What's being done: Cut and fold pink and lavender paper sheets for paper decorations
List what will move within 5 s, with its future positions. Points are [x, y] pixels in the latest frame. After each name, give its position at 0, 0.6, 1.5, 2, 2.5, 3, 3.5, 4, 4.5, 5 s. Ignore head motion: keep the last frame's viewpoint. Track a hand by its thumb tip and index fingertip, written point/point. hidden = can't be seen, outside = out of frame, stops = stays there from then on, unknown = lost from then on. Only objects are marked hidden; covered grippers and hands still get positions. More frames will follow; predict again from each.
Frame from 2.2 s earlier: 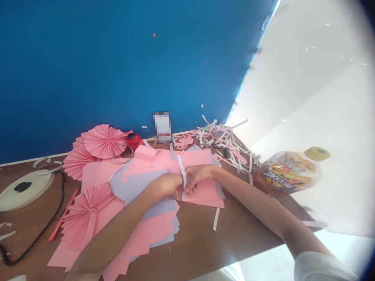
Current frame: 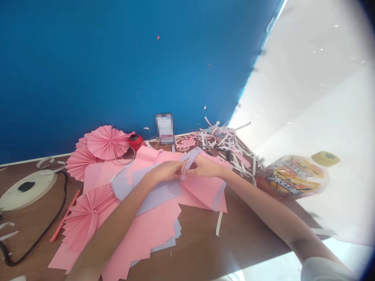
pink sheet with lavender border: [204, 186] [213, 180] [210, 190] [207, 185] stops
left hand: [181, 178]/[185, 175] [180, 168]/[188, 172] [179, 176]/[184, 171] [182, 171]/[180, 168] [180, 169]/[181, 166] stops
right hand: [187, 174]/[183, 177] [183, 168]/[182, 168] [189, 161]/[188, 160] [189, 159]/[188, 159] [198, 160]/[196, 159] [202, 161]/[199, 161] [204, 163]/[201, 163] [209, 164]/[209, 165] [211, 163]/[213, 165] [210, 163]/[216, 164]

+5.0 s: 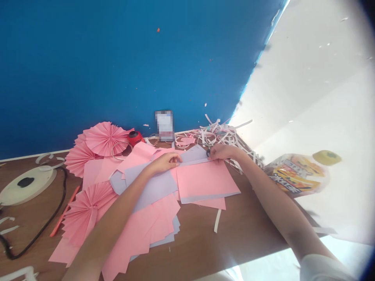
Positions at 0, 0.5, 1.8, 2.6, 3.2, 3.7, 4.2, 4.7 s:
long lavender paper strip: [193, 162] [194, 162] [194, 162] [201, 163] [204, 162] [203, 162] [199, 161] [199, 161]
black-handled scissors: hidden hidden [215, 148] [215, 145] [215, 144] [214, 143] [213, 144] [213, 133]
left hand: [180, 164]/[181, 163] [180, 164]/[181, 163] [178, 164]/[186, 164] [199, 163]/[197, 161] [198, 162]/[197, 162] [195, 165]/[197, 161] [189, 156]/[192, 155] [190, 158]/[192, 156]
right hand: [209, 161]/[216, 162] [210, 162]/[214, 162] [215, 155]/[220, 155] [207, 165]/[212, 161] [215, 149]/[217, 146] [218, 149]/[216, 145] [215, 149]/[216, 152] [214, 132]/[208, 136]

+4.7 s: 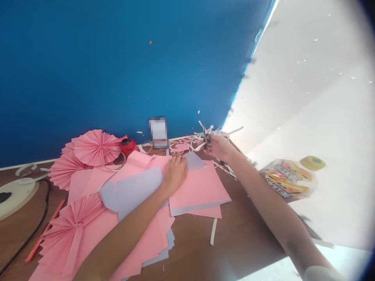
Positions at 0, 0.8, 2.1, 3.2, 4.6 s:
lavender paper sheet: [193, 160] [194, 161] [189, 155] [187, 151] [172, 155]
black-handled scissors: [207, 140] [203, 144] [204, 139] [206, 138] [203, 147]
left hand: [185, 165]/[187, 163] [187, 165]/[191, 157] [181, 152]/[182, 149] [174, 146]/[173, 144] [165, 145]/[165, 140]
right hand: [208, 139]/[202, 143] [200, 141]/[201, 141] [204, 134]/[203, 139] [200, 143]/[203, 138] [202, 154]/[200, 152]

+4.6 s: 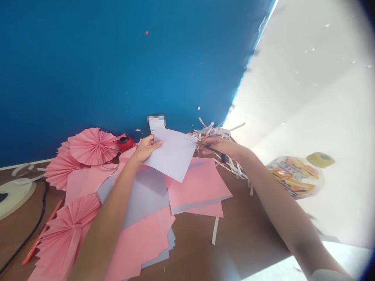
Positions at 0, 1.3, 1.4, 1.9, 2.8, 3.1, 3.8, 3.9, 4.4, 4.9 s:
lavender paper sheet: [172, 153] [171, 154] [171, 154] [171, 155] [173, 157] [172, 160] [173, 160] [173, 160] stops
black-handled scissors: [204, 144] [204, 146] [204, 146] [204, 147] [203, 149] [204, 150] [202, 150] [202, 150] [200, 153] [199, 151]
left hand: [164, 143]/[164, 138] [163, 143]/[162, 138] [163, 143]/[162, 139] [163, 144]/[162, 139] [168, 146]/[168, 143] [169, 146]/[169, 144] [171, 147]/[170, 145] stops
right hand: [202, 152]/[200, 150] [204, 154]/[197, 147] [204, 154]/[198, 147] [205, 155]/[198, 148] [207, 159]/[201, 156] [207, 159]/[204, 158] [204, 161]/[201, 156] [204, 161]/[202, 157] [201, 163]/[201, 159] [199, 163]/[201, 158]

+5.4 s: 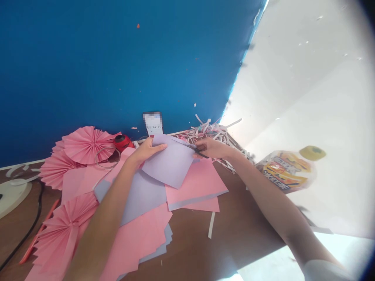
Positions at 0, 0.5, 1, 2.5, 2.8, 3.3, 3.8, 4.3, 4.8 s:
lavender paper sheet: [170, 160] [172, 159] [179, 166] [180, 173] [180, 173] [148, 158] [145, 156] stops
short lavender paper strip: hidden hidden hidden hidden [176, 142] [185, 141] [186, 156] [177, 141] [194, 158]
black-handled scissors: [194, 148] [195, 148] [194, 150] [191, 152] [191, 151] [194, 150] [196, 160] [206, 146] hidden
left hand: [169, 145]/[168, 144] [168, 143]/[169, 142] [177, 149]/[176, 149] [180, 151]/[181, 154] [180, 151]/[181, 154] [145, 140]/[146, 138] [180, 149]/[181, 155] [176, 140]/[176, 145] [192, 157]/[189, 164]
right hand: [196, 159]/[199, 155] [196, 158]/[198, 155] [194, 158]/[193, 155] [192, 161]/[189, 159] [192, 160]/[190, 159] [191, 156]/[192, 157] [194, 165]/[189, 165] [207, 146]/[207, 137] [212, 150]/[210, 151]

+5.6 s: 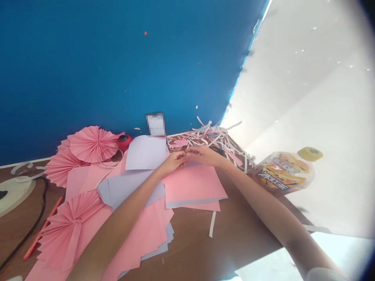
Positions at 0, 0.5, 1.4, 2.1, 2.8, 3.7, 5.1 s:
pink sheet with lavender border: [194, 184] [190, 186] [183, 187] stops
short lavender paper strip: [190, 154] [200, 153] [198, 158] [199, 165] stops
left hand: [190, 157]/[187, 162] [190, 175]/[198, 167] [192, 168]/[191, 166] [191, 167]/[194, 168] [192, 168]/[194, 168] [193, 168]/[195, 169] [195, 168]/[192, 171]
right hand: [190, 152]/[189, 154] [207, 152]/[209, 155] [206, 158]/[207, 163] [204, 160]/[207, 165] [205, 159]/[208, 165] [204, 160]/[207, 166] [207, 164]/[208, 166]

